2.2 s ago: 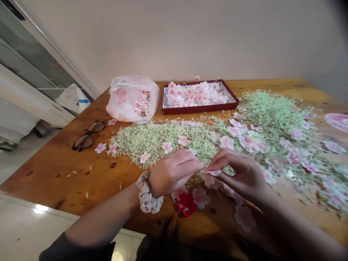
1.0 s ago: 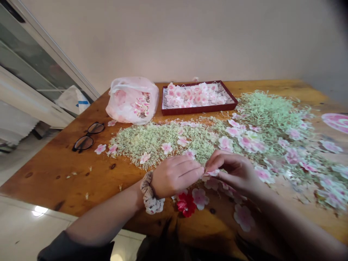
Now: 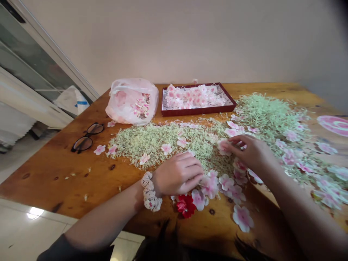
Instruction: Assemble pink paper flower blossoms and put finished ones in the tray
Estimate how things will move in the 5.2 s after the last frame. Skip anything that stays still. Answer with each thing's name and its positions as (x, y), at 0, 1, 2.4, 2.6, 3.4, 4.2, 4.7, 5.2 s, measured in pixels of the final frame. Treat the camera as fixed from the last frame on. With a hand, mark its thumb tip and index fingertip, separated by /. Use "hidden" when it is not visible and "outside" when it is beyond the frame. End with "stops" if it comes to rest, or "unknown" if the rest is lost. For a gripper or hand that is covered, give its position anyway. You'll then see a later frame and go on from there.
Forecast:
pink paper flower petal: hidden (245, 143) (245, 143) (245, 143) (245, 144) (208, 166) (205, 172) (194, 179)
left hand: (203, 176)/(204, 175) (200, 168)/(198, 168) (172, 149)/(164, 145) (171, 148)/(164, 147) (183, 192)/(179, 183) (180, 183)/(180, 182) (184, 175)/(181, 176) (186, 172)/(183, 174)
right hand: (227, 144)/(230, 143) (251, 164)/(261, 161) (254, 136)/(254, 134) (253, 136)/(254, 134) (244, 140)/(246, 138) (223, 162)/(222, 162) (219, 172)/(211, 169) (224, 172)/(228, 174)

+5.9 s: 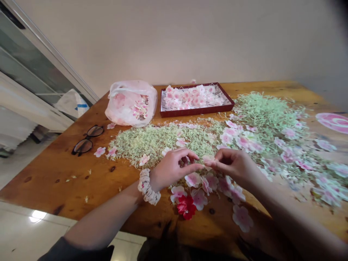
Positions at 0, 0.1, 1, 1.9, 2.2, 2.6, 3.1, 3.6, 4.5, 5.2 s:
pale pink paper flower petal: (208, 161) (206, 163) (197, 154) (196, 155) (194, 154) (192, 153) (199, 170) (203, 175) (203, 171) (207, 174)
white-pink paper flower petal: hidden hidden (217, 145) hidden hidden (205, 164) (215, 165) (205, 173) (204, 162) (210, 154)
left hand: (203, 165)/(200, 161) (205, 167)/(201, 162) (193, 152)/(189, 154) (192, 150)/(186, 155) (193, 149)/(189, 150) (194, 152)/(191, 152) (192, 175)/(199, 179) (194, 186)/(204, 198) (201, 164)/(200, 169) (203, 168)/(199, 160)
right hand: (205, 164)/(216, 169) (203, 166)/(214, 172) (217, 148)/(223, 159) (210, 175)/(205, 175) (210, 173)/(204, 173) (211, 164)/(201, 162) (213, 165)/(217, 165) (205, 176)/(206, 170) (206, 163)/(201, 151) (212, 153)/(211, 146)

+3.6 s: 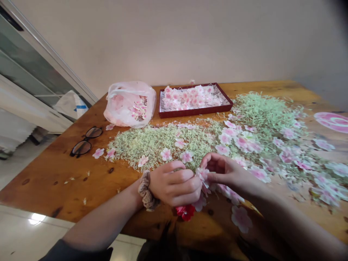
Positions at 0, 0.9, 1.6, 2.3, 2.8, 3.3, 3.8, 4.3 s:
pale pink paper flower petal: (201, 176) (201, 171) (205, 175) (212, 178) (212, 167) (204, 158) (202, 163) (201, 165)
white-pink paper flower petal: (203, 174) (203, 163) (209, 155) (213, 153) (223, 154) (206, 159) hidden hidden
left hand: (193, 187)/(203, 199) (200, 165)/(199, 170) (201, 169)/(197, 161) (212, 186)/(206, 177) (204, 167)/(202, 166) (200, 159)/(197, 162) (204, 164)/(200, 162) (199, 159)/(197, 162)
right hand: (203, 177)/(204, 171) (204, 164)/(200, 151) (211, 154)/(210, 146) (215, 150)/(215, 144) (223, 153)/(218, 144) (210, 169)/(211, 165) (208, 170)/(209, 175) (209, 175)/(210, 178)

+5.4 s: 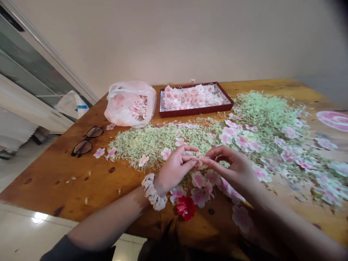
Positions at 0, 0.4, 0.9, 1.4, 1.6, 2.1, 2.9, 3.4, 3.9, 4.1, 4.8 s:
left hand: (201, 159)/(198, 152) (201, 161)/(201, 152) (201, 166)/(201, 151) (201, 163)/(196, 154) (201, 162)/(196, 154) (201, 163)/(197, 156) (199, 158)/(196, 159) (202, 162)/(202, 162) (198, 158)/(198, 159) stops
right hand: (205, 159)/(207, 158) (202, 163)/(205, 163) (201, 163)/(204, 157) (204, 159)/(208, 155) (204, 160)/(206, 152) (204, 160)/(201, 158) (204, 157)/(202, 161) (203, 159)/(202, 161) (211, 158)/(211, 158) (211, 163)/(213, 165) (213, 157)/(210, 154)

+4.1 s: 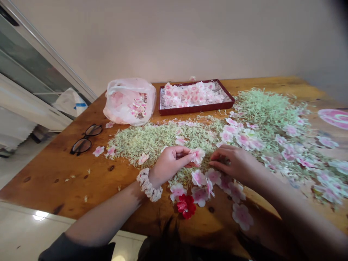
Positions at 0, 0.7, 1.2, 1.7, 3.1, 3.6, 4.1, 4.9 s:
pink paper flower petal: (198, 178) (198, 178) (198, 178) (198, 178) (198, 178) (198, 178) (204, 178) (197, 149)
pale pink paper flower petal: (197, 155) (198, 156) (198, 155) (198, 155) (198, 157) (200, 156) (215, 148) (204, 173)
left hand: (199, 156)/(198, 157) (200, 157)/(200, 156) (199, 157)/(200, 156) (201, 158)/(202, 158) (199, 159)/(204, 155) (199, 164)/(207, 154) (203, 183)/(199, 183) (197, 153)/(190, 150)
right hand: (212, 162)/(213, 163) (213, 155)/(211, 152) (213, 153)/(210, 150) (206, 160)/(201, 159) (205, 159)/(204, 158) (206, 158)/(201, 154) (218, 148)/(216, 148) (209, 173)/(203, 175)

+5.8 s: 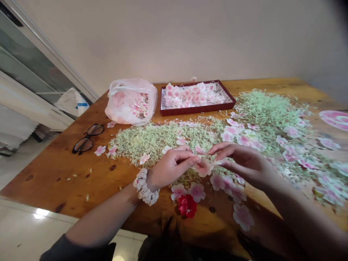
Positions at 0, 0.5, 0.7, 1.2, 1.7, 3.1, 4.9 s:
pink paper flower petal: (202, 166) (201, 179) (196, 191) (193, 195) (196, 196) (201, 196) hidden
pale pink paper flower petal: (218, 162) (221, 166) (220, 175) (218, 187) (213, 188) (211, 180) hidden
left hand: (200, 159)/(203, 167) (199, 161)/(201, 176) (203, 169)/(203, 185) (205, 177)/(199, 192) (205, 177)/(200, 194) (210, 171)/(199, 183) (196, 158)/(199, 149)
right hand: (220, 163)/(216, 163) (223, 167)/(221, 166) (219, 174)/(218, 178) (219, 183)/(215, 185) (215, 184)/(211, 186) (212, 175)/(209, 177) unknown

